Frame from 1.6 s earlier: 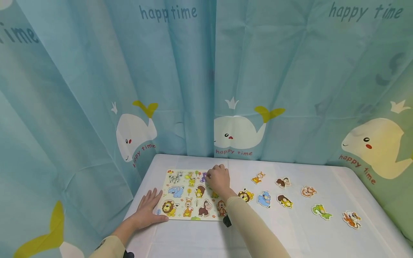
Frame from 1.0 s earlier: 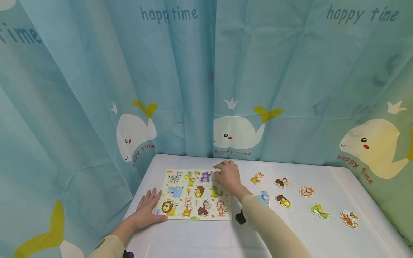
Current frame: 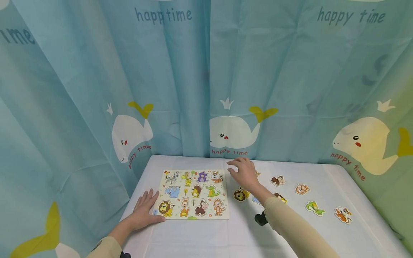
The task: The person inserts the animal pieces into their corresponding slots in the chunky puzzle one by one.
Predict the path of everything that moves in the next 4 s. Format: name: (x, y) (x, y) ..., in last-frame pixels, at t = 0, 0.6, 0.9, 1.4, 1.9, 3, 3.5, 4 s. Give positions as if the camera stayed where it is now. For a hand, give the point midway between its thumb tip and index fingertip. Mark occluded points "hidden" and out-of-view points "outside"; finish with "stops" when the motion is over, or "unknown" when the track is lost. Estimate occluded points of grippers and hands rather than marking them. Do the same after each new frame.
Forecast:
right hand: (228, 167) (239, 166) (245, 166) (254, 166) (265, 172) (329, 192) (348, 201) (350, 207)

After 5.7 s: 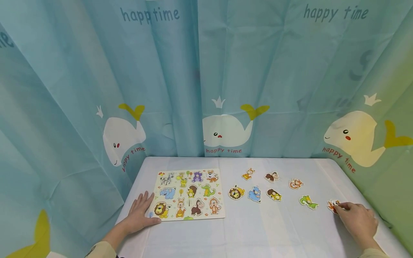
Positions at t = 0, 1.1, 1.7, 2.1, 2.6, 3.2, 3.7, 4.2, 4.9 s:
orange tiger puzzle piece: (334, 206) (333, 206) (320, 192) (306, 186) (291, 180) (264, 176) (250, 175) (240, 174) (228, 173)
right hand: (340, 208) (340, 208) (325, 194) (310, 188) (293, 183) (265, 177) (251, 176) (241, 175) (230, 174)

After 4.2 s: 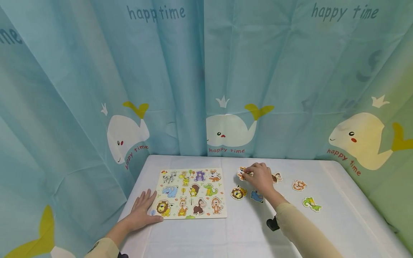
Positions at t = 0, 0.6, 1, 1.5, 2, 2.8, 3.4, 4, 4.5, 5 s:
orange tiger puzzle piece: (243, 174) (231, 173) (225, 174) (218, 175) (214, 176) stops
right hand: (244, 176) (232, 174) (226, 174) (220, 175) (216, 176) (214, 176) (215, 176) (214, 177) (215, 177) (217, 174)

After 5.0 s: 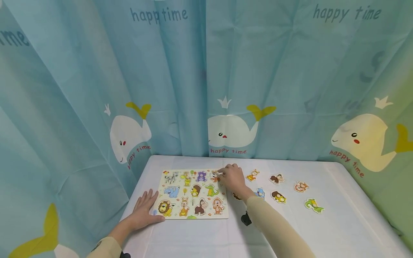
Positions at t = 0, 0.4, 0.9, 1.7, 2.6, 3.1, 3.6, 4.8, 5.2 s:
right hand: (218, 175) (221, 172) (227, 168) (244, 170) (260, 179) (264, 186) (263, 191) (261, 197) (261, 196)

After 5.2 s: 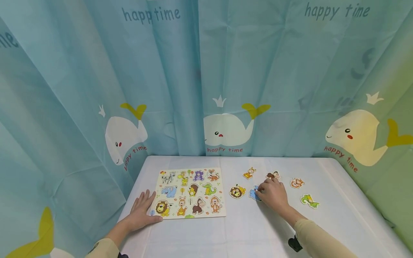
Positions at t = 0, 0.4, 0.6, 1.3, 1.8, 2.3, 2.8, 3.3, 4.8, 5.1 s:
blue elephant puzzle piece: (255, 193) (255, 193) (254, 194) (254, 196) (254, 196) (254, 196) (253, 195) (246, 185) (180, 186) (173, 189)
right hand: (258, 194) (258, 193) (258, 194) (257, 197) (257, 198) (257, 197) (257, 195) (249, 187) (182, 186) (175, 188)

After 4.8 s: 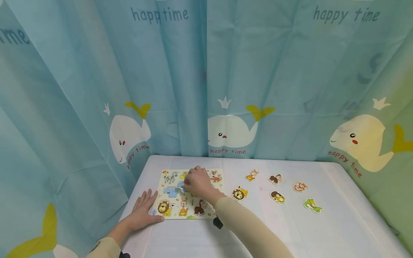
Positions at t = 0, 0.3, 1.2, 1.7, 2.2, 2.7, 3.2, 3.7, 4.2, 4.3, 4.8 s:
blue elephant puzzle piece: (183, 186) (175, 189) (170, 191) stops
right hand: (184, 186) (178, 189) (171, 191) (170, 190) (169, 190) (170, 190) (170, 191) (177, 182) (192, 174) (197, 174) (220, 173)

